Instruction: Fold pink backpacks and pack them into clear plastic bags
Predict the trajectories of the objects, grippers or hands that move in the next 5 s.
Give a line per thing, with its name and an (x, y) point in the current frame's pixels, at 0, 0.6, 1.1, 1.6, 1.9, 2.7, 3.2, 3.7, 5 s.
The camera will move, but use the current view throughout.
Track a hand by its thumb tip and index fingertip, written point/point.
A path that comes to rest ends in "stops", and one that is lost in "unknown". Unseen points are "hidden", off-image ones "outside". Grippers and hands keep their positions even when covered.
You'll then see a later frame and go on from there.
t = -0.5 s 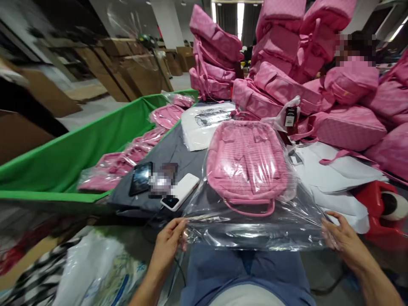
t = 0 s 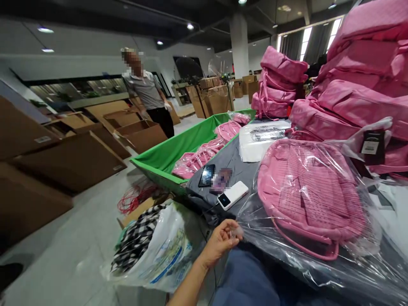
pink backpack in clear plastic bag: (309, 192) (304, 193) (305, 191) (306, 193) (308, 194) (298, 190) (292, 187) (294, 189) (303, 189)
left hand: (241, 241)/(238, 228) (232, 211)/(236, 209) (300, 243)/(296, 223) (293, 239)/(287, 233) (293, 235)/(290, 239) (298, 222)/(287, 225) (294, 221)/(286, 220) (295, 219)/(287, 219) (295, 220)/(290, 224)

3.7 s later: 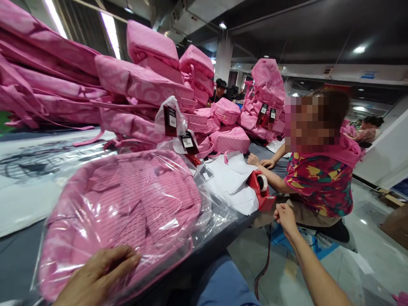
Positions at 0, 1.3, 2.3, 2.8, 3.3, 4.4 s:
pink backpack in clear plastic bag: (124, 217) (133, 211) (132, 215) (131, 216) (130, 218) (135, 202)
left hand: (135, 254)/(133, 258) (137, 253)/(132, 265) (81, 289)/(74, 299) unknown
right hand: (272, 199)/(275, 205) (179, 236)/(168, 223) (275, 189)/(277, 192) (266, 188)/(269, 194) (237, 216)/(241, 226) outside/(78, 300)

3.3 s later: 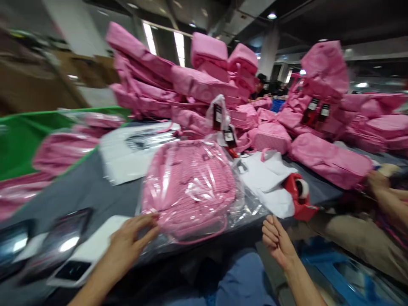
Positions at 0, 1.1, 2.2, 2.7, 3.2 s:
pink backpack in clear plastic bag: (190, 187) (194, 176) (191, 168) hidden hidden
left hand: (163, 222)/(160, 224) (162, 223)/(162, 224) (165, 209)/(155, 181) unknown
right hand: (274, 213)/(276, 225) (183, 251)/(161, 230) unknown

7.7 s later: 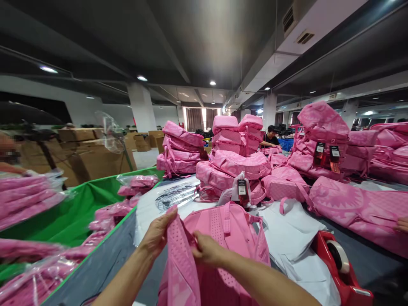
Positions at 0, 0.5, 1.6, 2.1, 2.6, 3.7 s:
pink camouflage backpack: (220, 258) (220, 258) (212, 260) (215, 264) (216, 269) (217, 271)
left hand: (181, 210)/(178, 217) (209, 214)/(205, 212) (250, 224)/(250, 216) (255, 263)/(254, 267) (203, 281)/(205, 266) (202, 234)/(199, 227)
right hand: (186, 257)/(187, 249) (257, 253)/(257, 252) (255, 217)/(261, 219) (239, 205)/(242, 200) (219, 216)/(220, 200) (223, 231)/(222, 220)

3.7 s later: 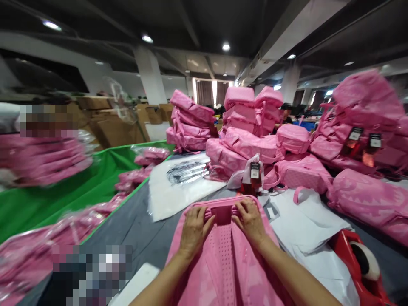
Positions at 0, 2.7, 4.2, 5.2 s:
pink camouflage backpack: (224, 258) (212, 241) (223, 271) (226, 226)
right hand: (232, 217)/(232, 207) (221, 235)/(220, 238) (235, 222)/(233, 211) (189, 194)/(192, 193)

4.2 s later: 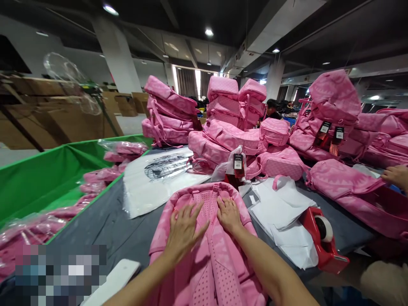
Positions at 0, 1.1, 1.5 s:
pink camouflage backpack: (207, 251) (211, 212) (207, 210)
left hand: (209, 226)/(205, 206) (205, 223)/(196, 205) (207, 224)/(202, 201)
right hand: (219, 208)/(217, 198) (172, 186)/(175, 185) (178, 165)/(182, 167)

